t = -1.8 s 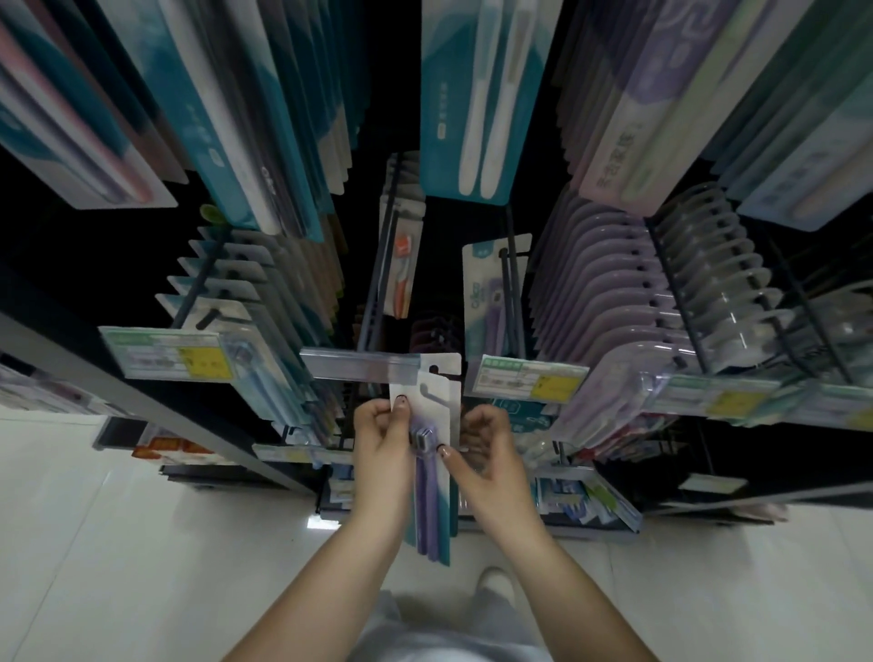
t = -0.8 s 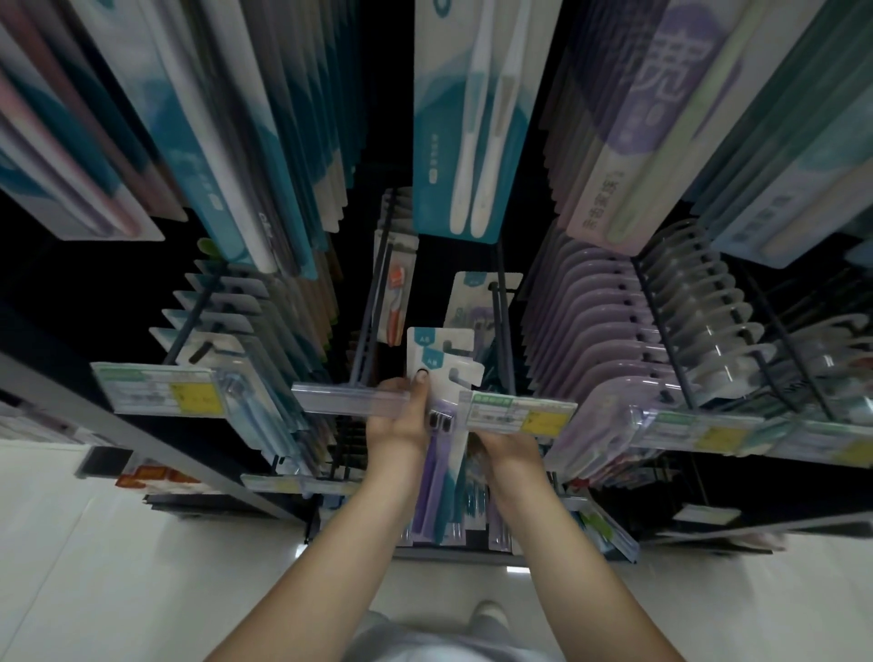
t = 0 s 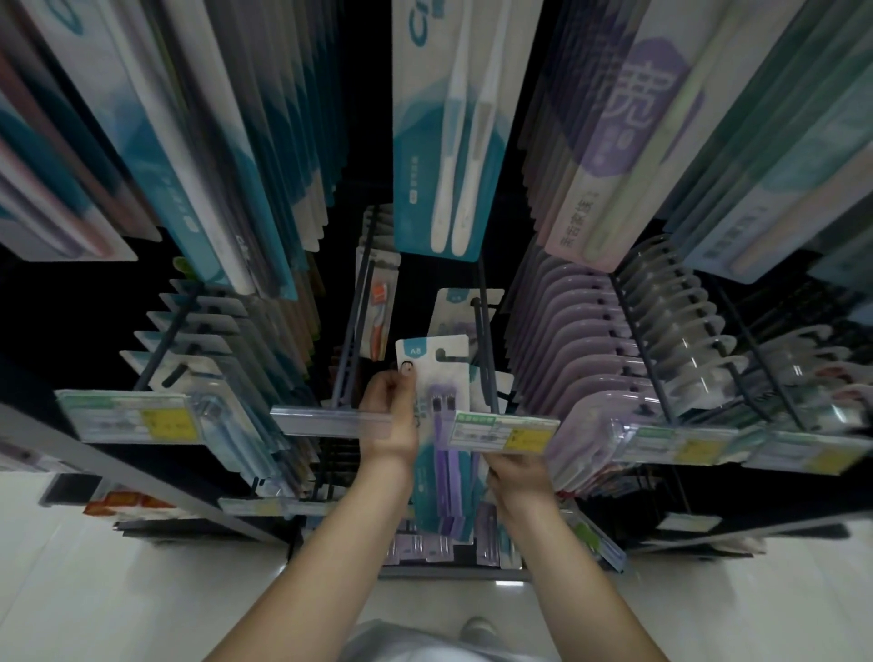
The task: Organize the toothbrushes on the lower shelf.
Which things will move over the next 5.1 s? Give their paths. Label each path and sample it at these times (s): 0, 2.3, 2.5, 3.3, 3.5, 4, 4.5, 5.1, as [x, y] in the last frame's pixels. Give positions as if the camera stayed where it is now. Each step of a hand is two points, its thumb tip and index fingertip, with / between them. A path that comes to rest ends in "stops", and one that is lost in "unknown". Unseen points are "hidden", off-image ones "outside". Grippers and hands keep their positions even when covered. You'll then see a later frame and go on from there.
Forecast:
purple toothbrush pack with white and teal card: [439, 430] [461, 309] stops
purple toothbrush pack with white and teal card: [491, 444] hidden [446, 402] [461, 382] [464, 379] [458, 366] stops
left hand: [404, 362]/[413, 383] [380, 339]/[406, 347] [405, 372]/[417, 389] [439, 360]/[441, 374] [438, 353]/[441, 367] [430, 365]/[414, 334] [439, 407]/[442, 371] [689, 545]/[693, 519]

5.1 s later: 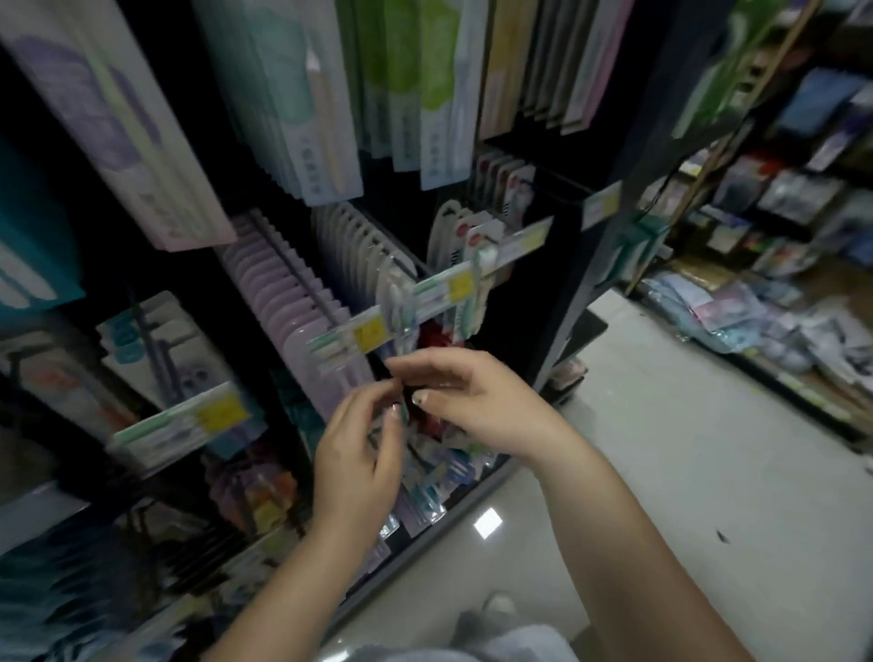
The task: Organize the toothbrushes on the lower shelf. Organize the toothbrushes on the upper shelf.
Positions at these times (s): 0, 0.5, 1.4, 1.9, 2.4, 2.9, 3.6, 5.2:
left hand: [393, 403]/[401, 384] [551, 213]/[557, 187] [510, 46]/[505, 13] [438, 102]/[435, 54] [187, 180]/[133, 123] outside outside unknown
right hand: [414, 393]/[382, 359] [575, 206]/[555, 169] [518, 61]/[517, 30] [503, 64]/[524, 41] [324, 101]/[330, 83] [46, 176]/[45, 170] outside unknown

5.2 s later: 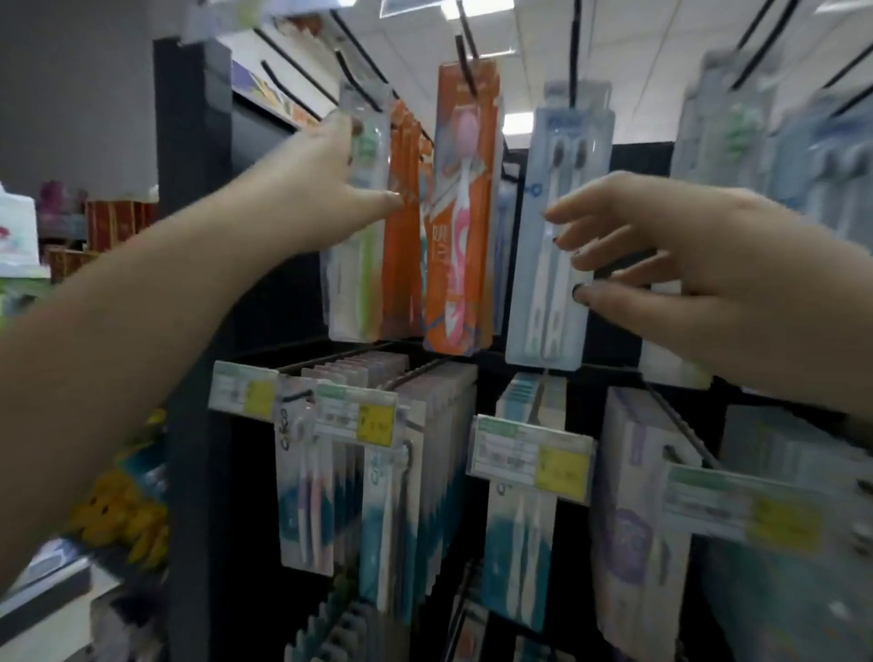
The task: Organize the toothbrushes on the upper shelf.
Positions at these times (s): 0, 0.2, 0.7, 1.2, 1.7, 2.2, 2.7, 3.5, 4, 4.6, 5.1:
green toothbrush in clear pack: [357, 225] [357, 225] [355, 218] [333, 201] [265, 169] [285, 211] [433, 237] [564, 248] stops
green toothbrush in clear pack: hidden hidden hidden hidden hidden hidden [474, 245] [602, 249] stops
pink toothbrush in orange pack: [460, 212] [460, 212] [460, 212] [460, 212] [460, 212] [460, 212] [460, 212] [460, 212] [446, 209] [436, 191] [401, 180]
purple toothbrush in orange pack: hidden hidden hidden hidden hidden hidden hidden hidden [471, 225] [464, 208] [438, 193]
left hand: [409, 194]/[365, 123] [382, 171]/[305, 117] [399, 192]/[338, 171] [380, 185]/[352, 166] [331, 156]/[297, 122] [352, 206]/[317, 159] [510, 184]/[467, 185] [511, 207]/[414, 147] [478, 196]/[440, 173] [477, 185]/[449, 155] [454, 171]/[445, 144]
right hand: [572, 303]/[518, 223] [607, 207]/[574, 158] [585, 252]/[551, 201] [589, 251]/[553, 199] [535, 255]/[501, 207] [493, 265]/[465, 220] [403, 286]/[393, 259] [515, 281]/[527, 248] [518, 286]/[529, 256] stops

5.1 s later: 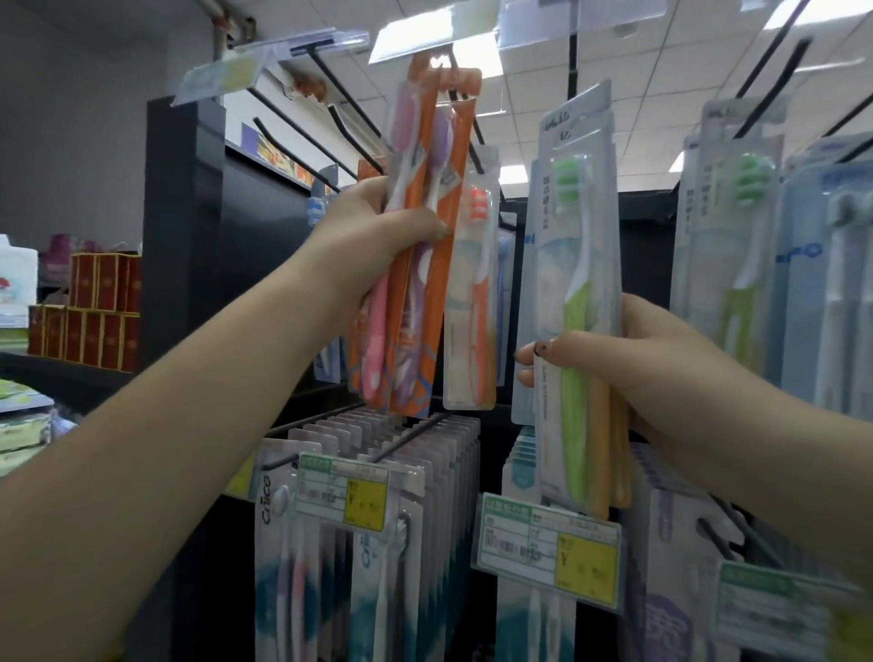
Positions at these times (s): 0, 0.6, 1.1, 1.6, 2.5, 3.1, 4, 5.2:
green toothbrush in clear pack: [576, 303] [564, 305] [558, 293] [535, 301] [533, 305] [529, 308] [529, 309] [483, 298]
green toothbrush in clear pack: [615, 307] [605, 305] [598, 297] [572, 300] [569, 304] [564, 309] [564, 308] [518, 305]
pink toothbrush in orange pack: [393, 235] [387, 224] [381, 244] [296, 273] [317, 262] [323, 263] [324, 252] [352, 251]
purple toothbrush in orange pack: [434, 246] [432, 240] [424, 249] [332, 272] [348, 265] [359, 270] [368, 264] [368, 264]
left hand: [450, 224]/[441, 196] [443, 229]/[417, 195] [431, 239]/[404, 207] [329, 258]/[305, 248] [355, 249]/[338, 226] [361, 243]/[341, 228] [374, 237]/[341, 208] [510, 276]/[496, 260]
right hand: [531, 352]/[536, 314] [524, 347]/[530, 309] [508, 344]/[517, 316] [488, 353]/[499, 329] [481, 350]/[498, 322] [477, 358]/[497, 329] [485, 356]/[494, 330] [447, 345]/[449, 315]

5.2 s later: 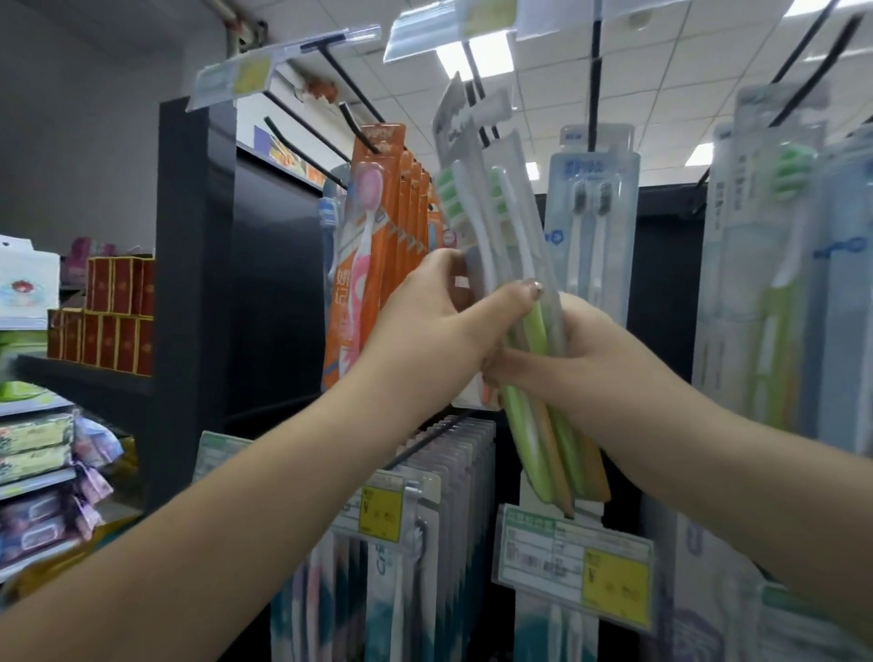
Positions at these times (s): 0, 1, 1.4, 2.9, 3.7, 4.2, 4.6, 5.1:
green toothbrush in clear pack: [502, 300] [454, 263] [459, 266] [464, 293] hidden hidden hidden hidden
green toothbrush in clear pack: [540, 307] [598, 289] [605, 298] [527, 266] [489, 267] stops
pale blue twin toothbrush pack: [593, 252] [593, 252] [593, 252] [593, 252] [593, 252] [584, 283] [551, 291] [623, 286]
green toothbrush in clear pack: hidden [718, 257] [718, 257] [718, 257] [718, 257] [718, 257] [724, 264] [730, 272]
left hand: [532, 276]/[515, 260] [497, 229]/[446, 216] [495, 229]/[445, 214] [501, 289]/[461, 259] [502, 246]/[494, 190] [583, 275]/[554, 238] [546, 247]/[529, 222] [622, 261]/[601, 194]
right hand: [465, 350]/[466, 318] [584, 268]/[567, 287] [587, 271]/[568, 291] [516, 209]/[510, 249] [583, 329]/[583, 340] [598, 347]/[610, 274] [589, 371]/[586, 262] [813, 260]/[839, 185]

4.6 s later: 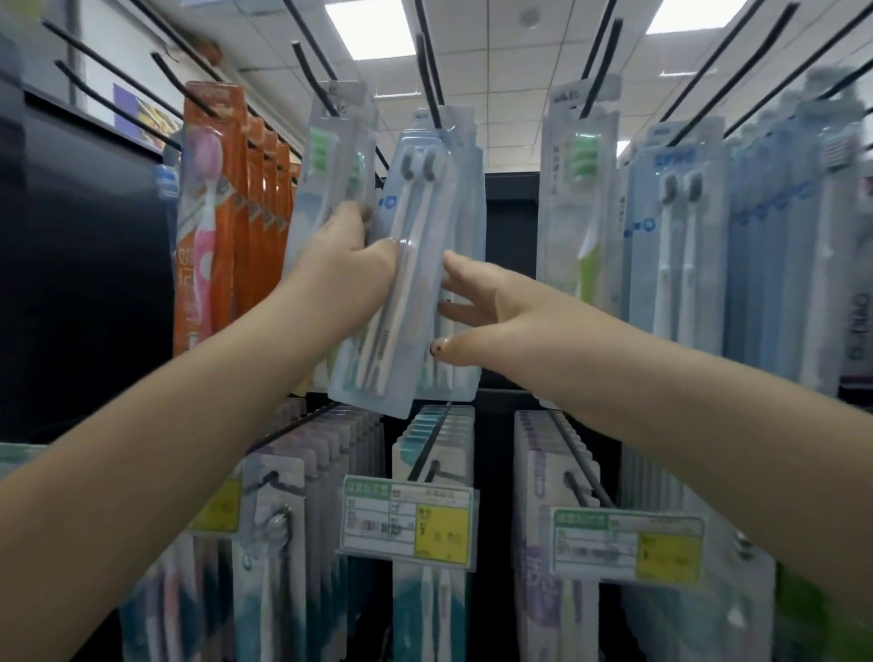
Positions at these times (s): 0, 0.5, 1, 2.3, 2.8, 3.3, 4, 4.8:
pale blue twin toothbrush pack: [400, 266] [457, 259] [439, 246] stops
green toothbrush in clear pack: [576, 239] [576, 239] [599, 253] [726, 218] [754, 199] [771, 219] [741, 300] [741, 306]
green toothbrush in clear pack: [543, 239] [549, 246] [555, 254] [585, 264] [559, 240] [567, 207] [525, 295] [580, 233]
left hand: [395, 224]/[384, 199] [458, 236]/[440, 172] [575, 242]/[560, 222] [561, 254]/[572, 261] [530, 210]/[556, 224] [529, 170]/[564, 192] [521, 250]/[531, 260] [569, 198]/[576, 200]
right hand: [426, 341]/[431, 237] [606, 235]/[622, 171] [590, 233]/[587, 228] [692, 161]/[691, 160] [722, 144]/[717, 143] [756, 182]/[752, 178] [722, 248]/[713, 251] [716, 246]/[699, 246]

